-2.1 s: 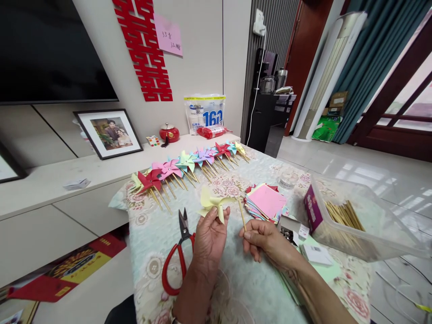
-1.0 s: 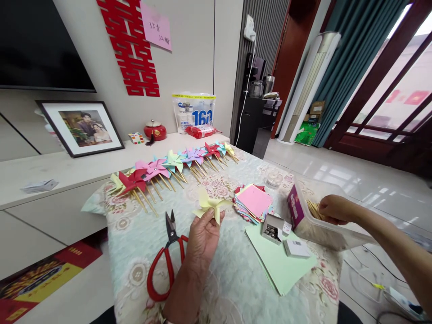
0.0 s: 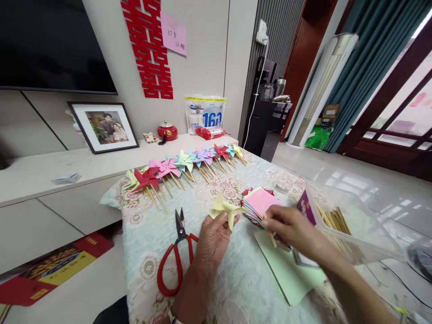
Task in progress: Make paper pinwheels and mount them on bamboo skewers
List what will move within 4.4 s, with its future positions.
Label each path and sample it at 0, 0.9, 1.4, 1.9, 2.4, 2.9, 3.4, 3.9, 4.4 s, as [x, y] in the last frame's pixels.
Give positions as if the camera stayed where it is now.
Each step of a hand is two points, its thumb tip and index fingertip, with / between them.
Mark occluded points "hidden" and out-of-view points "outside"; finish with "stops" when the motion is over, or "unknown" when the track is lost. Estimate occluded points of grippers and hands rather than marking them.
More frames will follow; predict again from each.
yellow paper pinwheel: [227, 211] [244, 225] [250, 219] [238, 264] [237, 263] [236, 265] [239, 261] [252, 241] [259, 238]
bamboo skewer: [271, 237] [236, 253] [236, 253] [239, 237] [234, 225] [234, 227] [238, 226] [240, 224] [249, 225]
left hand: [229, 212]/[224, 211] [252, 226]/[245, 222] [245, 230]/[245, 219] [235, 220]/[237, 219] [233, 211]/[232, 210] [235, 215]/[232, 216] [240, 217]/[237, 215] [244, 218]/[245, 216] [252, 224]/[252, 223]
right hand: [263, 219]/[273, 229] [245, 225]/[246, 222] [253, 222]/[253, 218] [239, 263]/[243, 261] [242, 265]/[242, 258] [239, 266]/[240, 260] [244, 264]/[244, 257] [253, 235]/[255, 243] [259, 228]/[257, 233]

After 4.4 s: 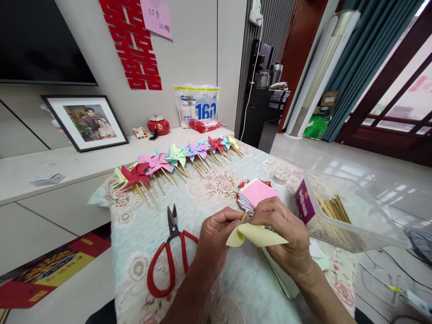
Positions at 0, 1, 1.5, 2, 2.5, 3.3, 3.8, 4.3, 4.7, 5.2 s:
yellow paper pinwheel: [252, 235] [258, 233] [261, 233] [255, 232] [255, 236] [254, 233] [261, 229] stops
bamboo skewer: [242, 221] [247, 220] [249, 222] [238, 214] [234, 212] [245, 220] [246, 221] [248, 224] stops
left hand: [245, 219]/[246, 218] [246, 221]/[254, 218] [247, 225]/[255, 222] [238, 216]/[242, 214] [239, 212]/[238, 211] [248, 219]/[247, 219] [246, 221]/[249, 221] [248, 224]/[252, 226] stops
right hand: [253, 223]/[250, 229] [257, 219]/[255, 226] [259, 220]/[257, 227] [253, 221]/[254, 230] [252, 229]/[255, 236] [255, 221]/[251, 228] [254, 219]/[254, 224] [256, 220]/[256, 225] [256, 221]/[257, 226] [255, 222]/[259, 226]

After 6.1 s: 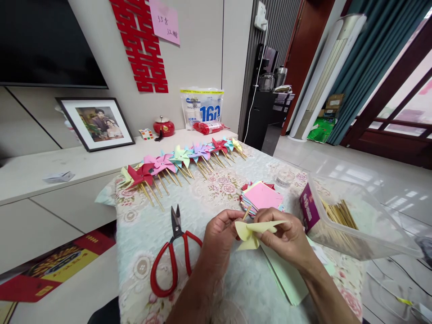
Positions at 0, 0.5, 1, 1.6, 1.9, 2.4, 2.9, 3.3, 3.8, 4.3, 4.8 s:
yellow paper pinwheel: [253, 232] [261, 233] stops
bamboo skewer: [244, 219] [243, 228] [251, 223] stops
left hand: [246, 218]/[245, 217] [249, 219]/[249, 218] [253, 223]/[252, 225] [251, 221]/[249, 226] [251, 222]/[249, 227] [251, 223]/[247, 229] [251, 221]/[246, 229] [251, 220]/[246, 228] [248, 221]/[245, 229] stops

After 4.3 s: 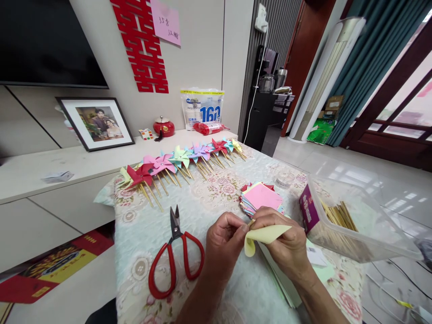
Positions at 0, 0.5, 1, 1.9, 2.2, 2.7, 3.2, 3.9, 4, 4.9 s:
yellow paper pinwheel: [263, 235] [263, 235] [264, 234] [266, 232] [259, 228] [252, 238] [241, 256] [258, 239] [259, 237] [259, 231]
bamboo skewer: [250, 224] [248, 225] [248, 225] [242, 231] [239, 225] [230, 223] [227, 221] [234, 217] [231, 216] [237, 232]
left hand: [247, 224]/[243, 233] [245, 224]/[243, 234] [245, 224]/[245, 233] [250, 227]/[251, 233] [244, 221]/[242, 227] [233, 214]/[231, 209] [226, 210]/[222, 205] [229, 216]/[235, 215] [232, 218]/[238, 214] [245, 221]/[246, 215]
right hand: [255, 228]/[252, 233] [254, 228]/[252, 232] [253, 226]/[253, 231] [254, 226]/[256, 216] [253, 226]/[255, 211] [252, 237]/[249, 237] [240, 252]/[240, 255] [257, 240]/[255, 237] [257, 235]/[256, 231] [256, 227]/[251, 230]

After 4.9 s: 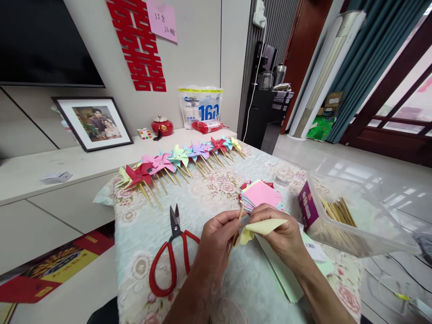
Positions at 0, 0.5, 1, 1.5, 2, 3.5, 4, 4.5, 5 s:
yellow paper pinwheel: [258, 229] [262, 231] [264, 234] [264, 236] [263, 235] [267, 234] [259, 224] [248, 218] [252, 224]
bamboo skewer: [236, 229] [243, 229] [249, 224] [250, 222] [250, 222] [243, 250] hidden hidden hidden
left hand: [245, 219]/[246, 213] [249, 219]/[251, 216] [251, 223]/[256, 220] [248, 225]/[256, 221] [248, 225]/[256, 221] [241, 233]/[256, 224] [242, 229]/[256, 226] [250, 229]/[254, 224] [257, 235]/[258, 225]
right hand: [256, 224]/[251, 228] [257, 221]/[252, 225] [260, 223]/[255, 227] [260, 225]/[254, 227] [260, 223]/[253, 227] [262, 224]/[257, 221] [261, 219]/[255, 223] [259, 213]/[255, 218] [254, 219]/[261, 223]

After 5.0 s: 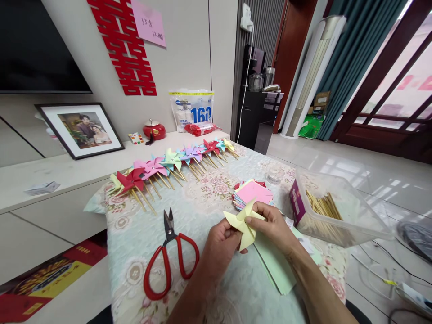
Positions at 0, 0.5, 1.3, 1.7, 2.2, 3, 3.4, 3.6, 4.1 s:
yellow paper pinwheel: [243, 222] [232, 213] [235, 217] [246, 214] [227, 210] [221, 207] [222, 207] [224, 209] [232, 212]
bamboo skewer: hidden [227, 244] hidden hidden [228, 242] [229, 239] [230, 240] [232, 240] [237, 243]
left hand: [248, 233]/[249, 223] [241, 223]/[242, 217] [236, 227]/[238, 217] [236, 228]/[242, 222] [234, 221]/[233, 213] [230, 217]/[228, 209] [232, 217]/[230, 205] [235, 218]/[232, 204] [243, 226]/[239, 216]
right hand: [244, 218]/[251, 221] [251, 210]/[244, 199] [251, 210]/[244, 205] [244, 212]/[247, 217] [250, 208]/[245, 205] [239, 217]/[230, 210] [238, 217]/[230, 211] [240, 217]/[237, 212] [239, 219]/[240, 222]

